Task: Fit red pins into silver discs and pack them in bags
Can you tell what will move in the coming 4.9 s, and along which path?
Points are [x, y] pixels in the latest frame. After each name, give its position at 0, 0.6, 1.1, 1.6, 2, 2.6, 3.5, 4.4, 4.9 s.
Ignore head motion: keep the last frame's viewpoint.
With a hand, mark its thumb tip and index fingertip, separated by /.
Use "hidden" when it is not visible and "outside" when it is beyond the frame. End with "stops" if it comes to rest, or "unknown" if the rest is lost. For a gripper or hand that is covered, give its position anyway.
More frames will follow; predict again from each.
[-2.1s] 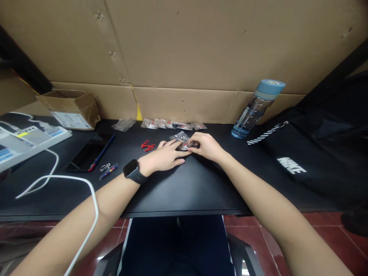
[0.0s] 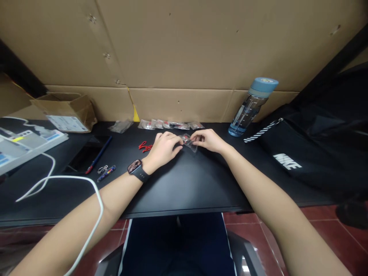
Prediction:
clear plastic bag: [189, 143] [187, 140] [188, 143] [184, 141] [191, 126] [198, 125] stops
silver disc: hidden hidden hidden hidden hidden [209, 138] [187, 141] [183, 141] [183, 142]
red pin: hidden hidden hidden hidden hidden [145, 146] [184, 141] stops
left hand: [183, 148]/[183, 145] [180, 143]/[180, 138] [186, 150]/[189, 142] [182, 144]/[183, 143] [162, 129]/[165, 130] [146, 143]/[144, 145] [185, 142]/[183, 144] stops
right hand: [192, 144]/[191, 141] [192, 142]/[191, 133] [192, 140]/[189, 135] [186, 145]/[182, 141] [195, 124]/[192, 123] [207, 146]/[202, 136] [188, 150]/[189, 133] [184, 154]/[186, 135] [184, 151]/[185, 135]

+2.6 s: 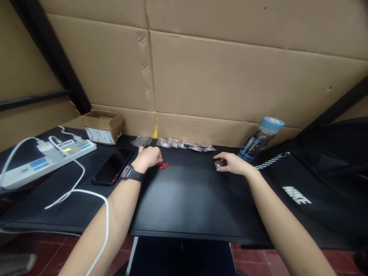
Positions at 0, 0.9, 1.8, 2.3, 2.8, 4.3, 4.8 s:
silver disc: [220, 163] [208, 167] [204, 166] [204, 167] [205, 168] [201, 172] [207, 174]
red pin: [160, 163] [202, 165] [198, 164] [200, 166] [197, 165] [203, 170] [208, 170]
left hand: [162, 160]/[160, 162] [202, 166]/[200, 167] [199, 167]/[200, 168] [200, 167]/[201, 167] [199, 165]/[201, 167] [200, 178]/[200, 166] [149, 148]/[146, 136]
right hand: [218, 170]/[214, 160] [206, 174]/[206, 158] [202, 178]/[204, 160] [201, 175]/[203, 160] [204, 170]/[206, 159] [206, 170]/[206, 172] [208, 170]/[208, 170]

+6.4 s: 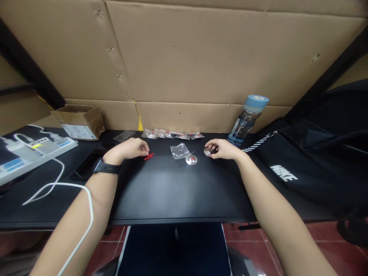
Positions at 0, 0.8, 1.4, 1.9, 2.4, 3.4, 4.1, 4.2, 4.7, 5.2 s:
silver disc: [208, 152] [192, 148] [187, 150] [186, 150] [184, 152] [184, 152] [184, 152] [184, 152] [186, 148] [183, 151]
red pin: [148, 155] [179, 148] [184, 153] [183, 153] [183, 153] [183, 152] [183, 152] [183, 152] [183, 150] [184, 152]
left hand: [148, 155]/[147, 154] [178, 148]/[176, 148] [185, 152]/[186, 154] [184, 152]/[183, 153] [182, 153]/[183, 156] [183, 153]/[184, 154] [180, 153]/[183, 154] [180, 153]/[182, 154] [183, 160]/[187, 144] [187, 158]/[187, 145]
right hand: [212, 156]/[205, 148] [195, 157]/[191, 142] [189, 161]/[186, 144] [187, 162]/[185, 145] [184, 163]/[183, 146] [185, 161]/[181, 147] [186, 159]/[181, 147] [186, 160]/[181, 147] [184, 158]/[189, 145] [186, 151]/[188, 152]

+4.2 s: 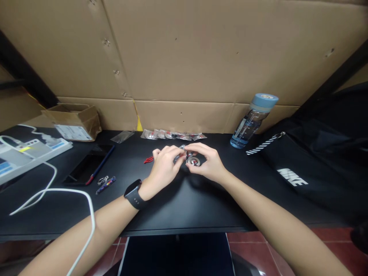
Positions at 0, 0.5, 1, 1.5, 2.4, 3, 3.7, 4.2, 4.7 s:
silver disc: [194, 162] [194, 162] [194, 162] [194, 162] [194, 162] [192, 164] [190, 149] [188, 149] [190, 152]
red pin: [195, 163] [195, 163] [195, 163] [195, 163] [195, 163] [191, 157] [186, 151] [186, 150] [188, 154]
clear plastic bag: [181, 153] [181, 153] [181, 153] [187, 150] [181, 150] [168, 146] stops
silver disc: [187, 156] [189, 151] [186, 154] [207, 139] [198, 157] [201, 152] [196, 146] [190, 149] [191, 152]
red pin: [185, 155] [185, 152] [187, 155] [210, 140] [200, 156] [204, 151] [199, 146] [193, 150] [194, 153]
left hand: [183, 155]/[185, 157] [185, 163]/[190, 146] [190, 161]/[190, 147] [182, 153]/[183, 150] [181, 162]/[184, 158] [191, 162]/[193, 160] [187, 150]/[186, 151] [186, 149]/[185, 151] [188, 151]/[187, 153]
right hand: [190, 164]/[184, 150] [187, 161]/[192, 147] [190, 154]/[191, 155] [214, 137]/[213, 139] [202, 154]/[201, 155] [207, 150]/[207, 150] [201, 145]/[203, 146] [192, 155]/[190, 148] [191, 161]/[190, 146]

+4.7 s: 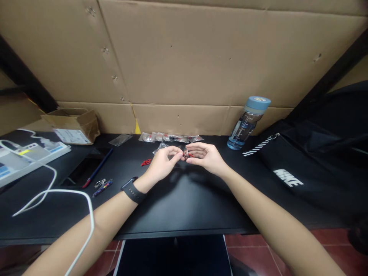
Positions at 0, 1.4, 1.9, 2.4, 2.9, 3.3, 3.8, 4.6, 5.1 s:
silver disc: [186, 154] [195, 166] [193, 165] [189, 168] [183, 168] [181, 168] [179, 167] [179, 161] [178, 159]
clear plastic bag: [162, 148] [182, 161] [183, 164] [182, 165] [178, 166] [177, 166] [179, 167] [181, 163] [175, 163]
silver disc: [187, 154] [196, 164] [194, 164] [190, 166] [184, 167] [182, 167] [180, 167] [179, 160] [178, 158]
red pin: [190, 155] [194, 164] [194, 162] [189, 164] [185, 165] [182, 166] hidden hidden hidden
left hand: [184, 153]/[183, 155] [183, 169]/[187, 160] [187, 171]/[188, 160] [186, 173]/[188, 159] [186, 175]/[188, 159] [185, 176]/[187, 161] [185, 177]/[186, 162] [174, 155]/[181, 158] [175, 176]/[176, 161]
right hand: [187, 163]/[186, 148] [195, 170]/[191, 168] [191, 169]/[190, 165] [189, 171]/[186, 167] [185, 170]/[181, 167] [185, 170]/[181, 169] [184, 164]/[187, 163] [191, 168]/[187, 161] [182, 178]/[181, 168]

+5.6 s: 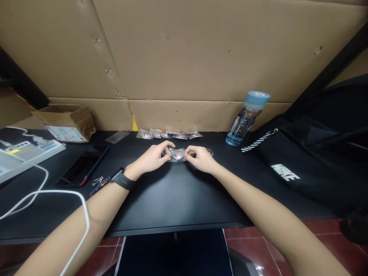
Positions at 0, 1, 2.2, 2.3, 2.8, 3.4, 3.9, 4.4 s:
clear plastic bag: [178, 155] [178, 156] [208, 136] stops
clear plastic bag: [117, 137] [117, 137] [105, 132] [104, 132] [105, 132] [112, 134] [109, 134] [175, 146]
left hand: [171, 154]/[175, 149] [176, 156]/[178, 157] [128, 137]/[121, 136] [128, 138]/[121, 140] [127, 140]/[120, 137] [128, 141]/[124, 138] [125, 140]/[121, 139] [168, 145]/[173, 143]
right hand: [185, 156]/[185, 158] [183, 157]/[180, 154] [212, 139]/[211, 139] [212, 140]/[211, 138] [211, 141]/[209, 139] [210, 142]/[208, 140] [208, 145]/[206, 143] [208, 145]/[206, 143]

